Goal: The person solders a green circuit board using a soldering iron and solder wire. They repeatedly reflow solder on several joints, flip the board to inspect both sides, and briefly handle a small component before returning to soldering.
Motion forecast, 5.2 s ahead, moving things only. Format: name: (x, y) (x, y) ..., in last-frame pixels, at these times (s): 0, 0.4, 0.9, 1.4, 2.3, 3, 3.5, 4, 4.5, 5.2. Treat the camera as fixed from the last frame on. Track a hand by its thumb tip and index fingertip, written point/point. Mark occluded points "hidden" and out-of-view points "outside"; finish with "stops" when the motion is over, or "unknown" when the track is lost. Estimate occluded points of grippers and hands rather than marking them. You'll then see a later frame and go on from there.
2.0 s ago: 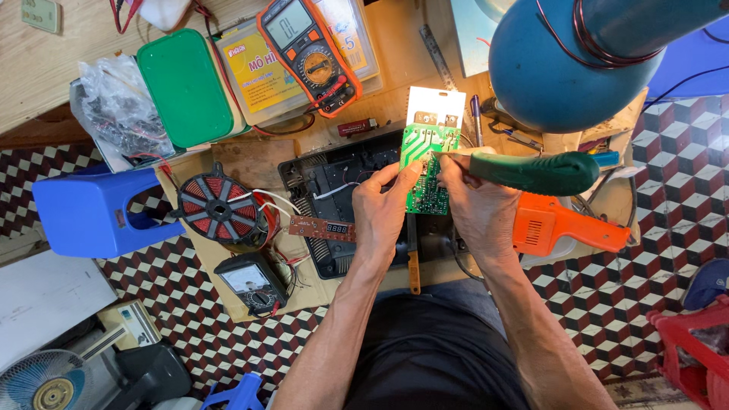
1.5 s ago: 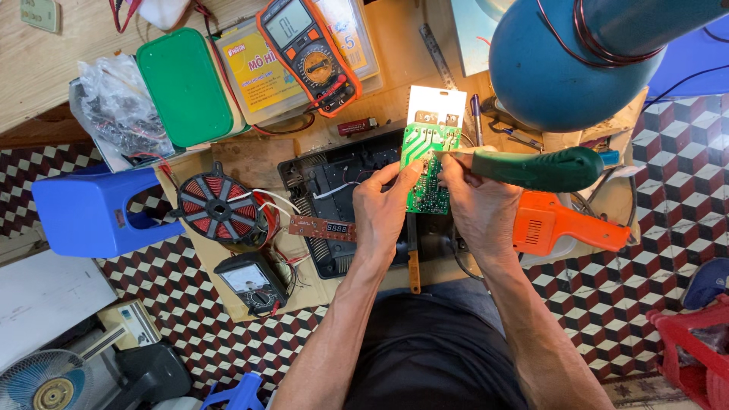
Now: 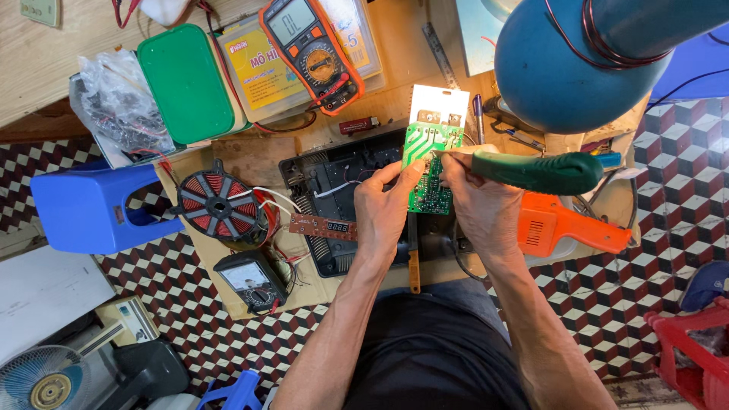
green-handled knife: (525, 170) (532, 163) (530, 163) (530, 161) (534, 155) (546, 159) (545, 163) (544, 161) (547, 164) (509, 189)
left hand: (418, 167)/(415, 161) (420, 166)/(415, 158) (419, 164)/(416, 160) (418, 166)/(416, 161) (420, 168)/(414, 162) (427, 174)/(419, 168) (430, 176)/(424, 170) (429, 176)/(423, 170) (427, 174)/(421, 171) (418, 168)/(419, 169)
right hand: (443, 158)/(446, 156) (450, 158)/(450, 157) (452, 157)/(451, 151) (451, 159)/(451, 157) (451, 161)/(448, 153) (453, 162)/(447, 162) (455, 164)/(451, 163) (456, 162)/(450, 164) (460, 158)/(453, 158) (440, 170)/(447, 165)

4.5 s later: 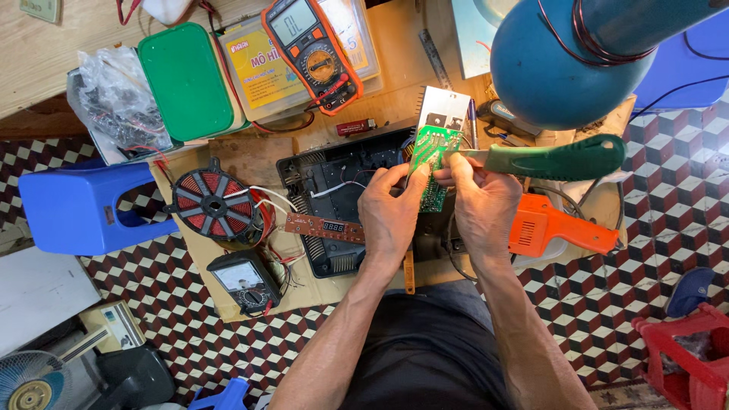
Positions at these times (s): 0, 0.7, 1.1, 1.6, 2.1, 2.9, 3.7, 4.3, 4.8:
green-handled knife: (540, 161) (503, 185) (509, 178) (495, 181) (496, 177) (490, 184) (494, 184) (503, 180) (501, 183)
left hand: (425, 170)/(418, 167) (416, 164)/(416, 166) (417, 162)/(412, 160) (416, 160)/(414, 158) (414, 159)/(413, 157) stops
right hand: (456, 154)/(450, 155) (437, 166)/(444, 161) (432, 169)/(435, 154) (432, 172)/(435, 163) (432, 165)/(435, 158) (429, 169)/(436, 166) (429, 175)/(430, 164) (435, 165)/(436, 158) (433, 164)/(435, 160)

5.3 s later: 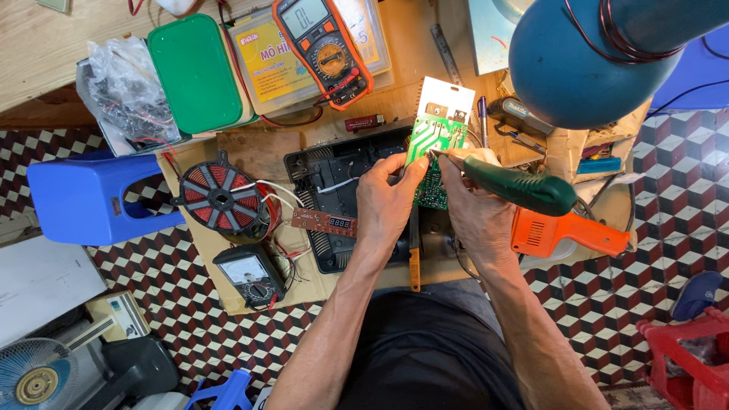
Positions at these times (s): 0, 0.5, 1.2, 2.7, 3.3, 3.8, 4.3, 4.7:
green-handled knife: (510, 182) (511, 180) (513, 180) (506, 191) (489, 204) (517, 181) (512, 185) (502, 189)

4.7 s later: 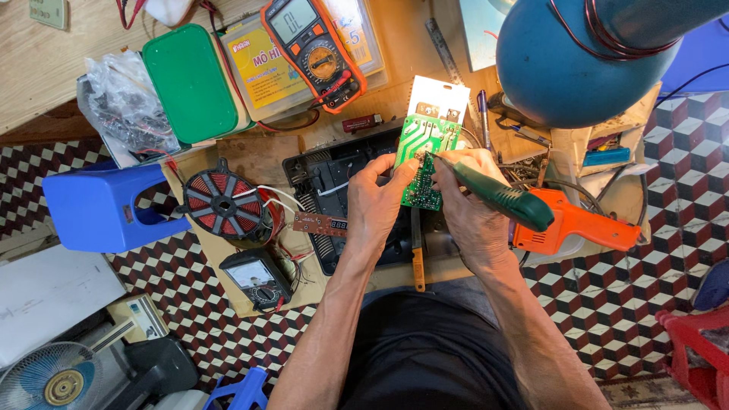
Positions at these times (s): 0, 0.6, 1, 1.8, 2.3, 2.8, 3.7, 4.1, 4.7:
green-handled knife: (498, 194) (499, 191) (498, 190) (502, 185) (500, 179) (530, 169) (526, 170) (514, 176) (505, 188)
right hand: (434, 168)/(442, 160) (436, 165)/(443, 160) (434, 166)/(442, 162) (437, 162)/(439, 158) (436, 163)/(438, 156) (450, 157)/(447, 155) (444, 160)/(448, 155) (439, 161)/(446, 154) (437, 164)/(443, 158)

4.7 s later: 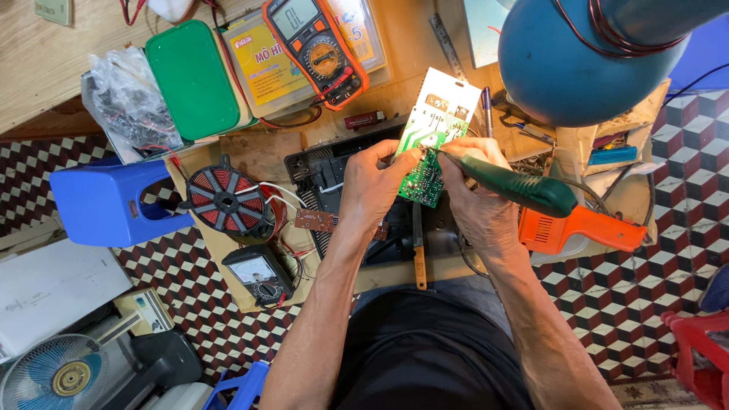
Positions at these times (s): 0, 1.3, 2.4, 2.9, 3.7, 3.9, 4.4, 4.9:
left hand: (418, 152)/(421, 153) (419, 167)/(418, 158) stops

